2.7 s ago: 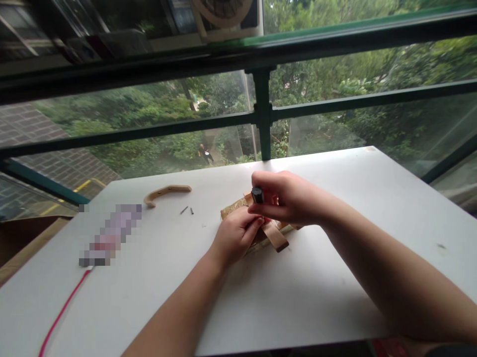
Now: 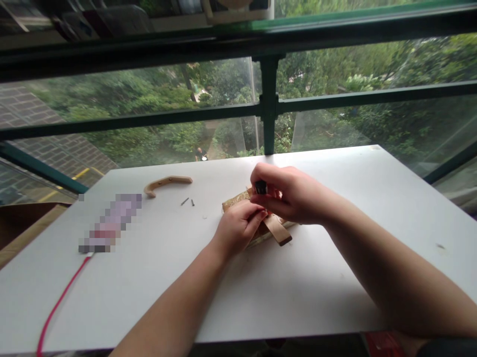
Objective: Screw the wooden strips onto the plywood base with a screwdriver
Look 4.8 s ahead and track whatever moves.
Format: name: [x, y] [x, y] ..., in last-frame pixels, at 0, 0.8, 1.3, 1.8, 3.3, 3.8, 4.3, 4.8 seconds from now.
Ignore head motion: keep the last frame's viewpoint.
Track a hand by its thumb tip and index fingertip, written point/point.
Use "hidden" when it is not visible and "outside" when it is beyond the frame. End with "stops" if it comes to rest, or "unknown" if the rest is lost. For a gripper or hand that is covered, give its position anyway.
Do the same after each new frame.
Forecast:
right hand: [256, 203]/[261, 195] [265, 202]/[259, 195] [259, 204]/[270, 192] [259, 202]/[270, 191] [256, 211]/[251, 194] [264, 204]/[258, 201] [265, 201]/[256, 195] [258, 204]/[262, 193]

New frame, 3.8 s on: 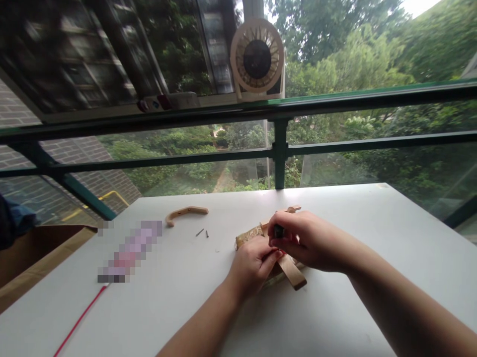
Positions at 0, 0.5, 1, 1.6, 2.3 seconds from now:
right hand: [279, 242]/[274, 239] [281, 240]/[272, 233] [274, 242]/[278, 231] [281, 239]/[274, 229] [281, 239]/[276, 232]

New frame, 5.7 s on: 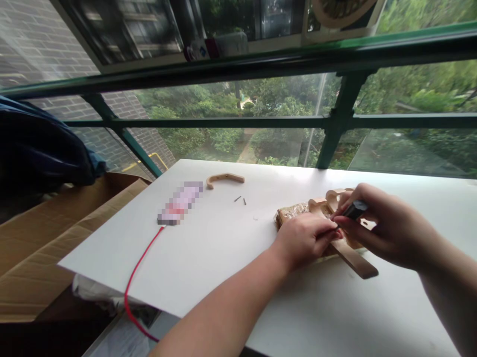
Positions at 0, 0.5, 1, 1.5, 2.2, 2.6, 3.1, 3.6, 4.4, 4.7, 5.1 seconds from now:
small black-handled screwdriver: hidden [349, 211] [346, 207] [347, 205] [352, 204] [353, 209] [352, 210] [349, 197] [353, 207] stops

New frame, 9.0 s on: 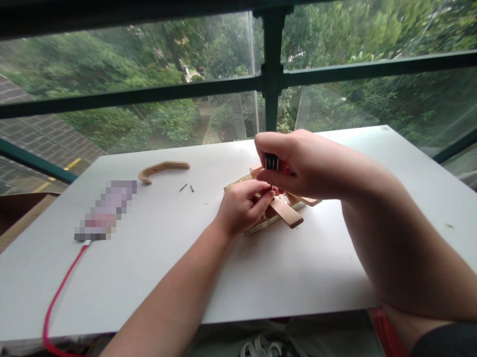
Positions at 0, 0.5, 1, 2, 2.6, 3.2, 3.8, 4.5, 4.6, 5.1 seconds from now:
right hand: [265, 178]/[273, 169] [262, 175]/[272, 168] [275, 178]/[265, 173] [260, 178]/[277, 168] [269, 179]/[270, 174] [272, 181]/[262, 174] [269, 179]/[286, 169] [278, 171]/[264, 168] [275, 172]/[268, 167] [264, 176]/[266, 167]

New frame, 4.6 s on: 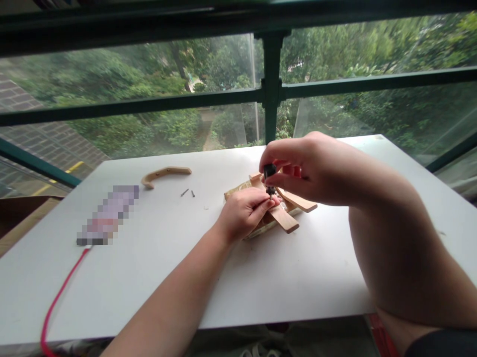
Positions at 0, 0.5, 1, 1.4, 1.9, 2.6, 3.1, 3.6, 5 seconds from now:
right hand: [274, 180]/[267, 175] [264, 184]/[266, 175] [267, 181]/[264, 177] [259, 183]/[272, 173] [276, 185]/[258, 177] [259, 184]/[275, 181] [277, 184]/[270, 181] [262, 184]/[275, 179] [277, 184]/[267, 183]

